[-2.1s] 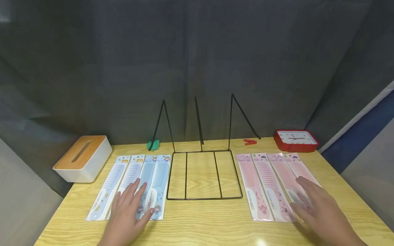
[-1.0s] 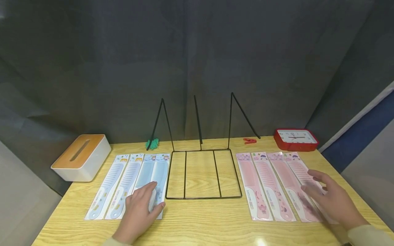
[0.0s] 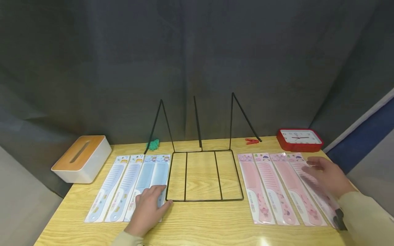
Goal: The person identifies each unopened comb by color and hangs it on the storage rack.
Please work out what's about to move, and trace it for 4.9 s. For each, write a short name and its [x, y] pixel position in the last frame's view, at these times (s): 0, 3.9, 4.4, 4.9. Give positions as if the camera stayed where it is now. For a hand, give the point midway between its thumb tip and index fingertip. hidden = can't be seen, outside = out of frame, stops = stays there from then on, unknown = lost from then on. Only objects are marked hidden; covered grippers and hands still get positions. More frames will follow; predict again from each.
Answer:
packaged pink wide-tooth comb: [316, 189] hidden [304, 220] [275, 232]

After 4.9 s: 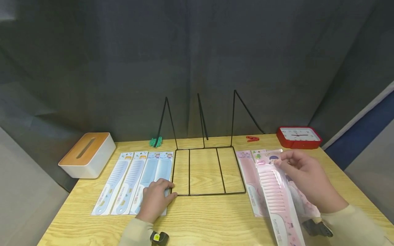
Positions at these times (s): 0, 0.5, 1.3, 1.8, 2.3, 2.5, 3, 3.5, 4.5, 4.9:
packaged pink wide-tooth comb: [279, 203] [259, 199] [239, 195] [230, 189] [223, 183] [222, 182] [219, 182] [215, 181] [212, 182] [209, 174]
right hand: [280, 159] [262, 160] [249, 155] [241, 149] [233, 144] [231, 143] [228, 143] [224, 143] [221, 144] [220, 140]

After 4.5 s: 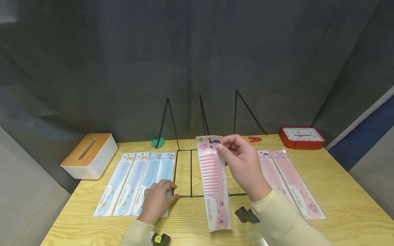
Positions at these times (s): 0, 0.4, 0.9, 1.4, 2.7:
packaged pink wide-tooth comb: [214, 183] [211, 175] [208, 162] [206, 149] [205, 133]
right hand: [223, 145] [221, 140] [218, 130] [217, 118] [214, 104]

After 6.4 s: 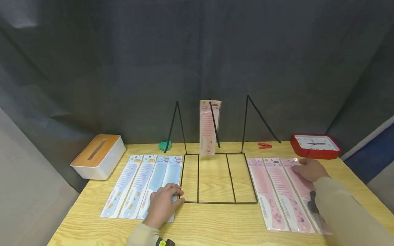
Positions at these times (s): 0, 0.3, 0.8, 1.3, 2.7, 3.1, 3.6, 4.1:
packaged pink fine-tooth comb: [304, 192] [302, 193] [305, 196] [315, 196] [263, 196] [242, 199] [227, 197] [223, 190]

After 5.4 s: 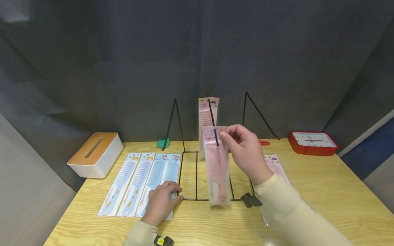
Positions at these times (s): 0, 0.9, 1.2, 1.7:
packaged pink fine-tooth comb: [217, 165] [213, 147] [209, 140] [205, 134]
right hand: [226, 134] [223, 119] [221, 115] [219, 111]

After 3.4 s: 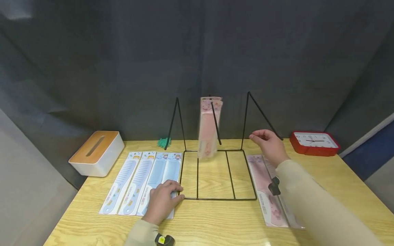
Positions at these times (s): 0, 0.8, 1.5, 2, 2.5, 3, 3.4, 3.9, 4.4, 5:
packaged pink wide-tooth comb: hidden [285, 190] [285, 190] [285, 189] [291, 192] [278, 193] [261, 195] [241, 196] [230, 193] [224, 188]
right hand: [256, 135] [274, 145] [278, 159] [281, 162] [284, 160] unknown

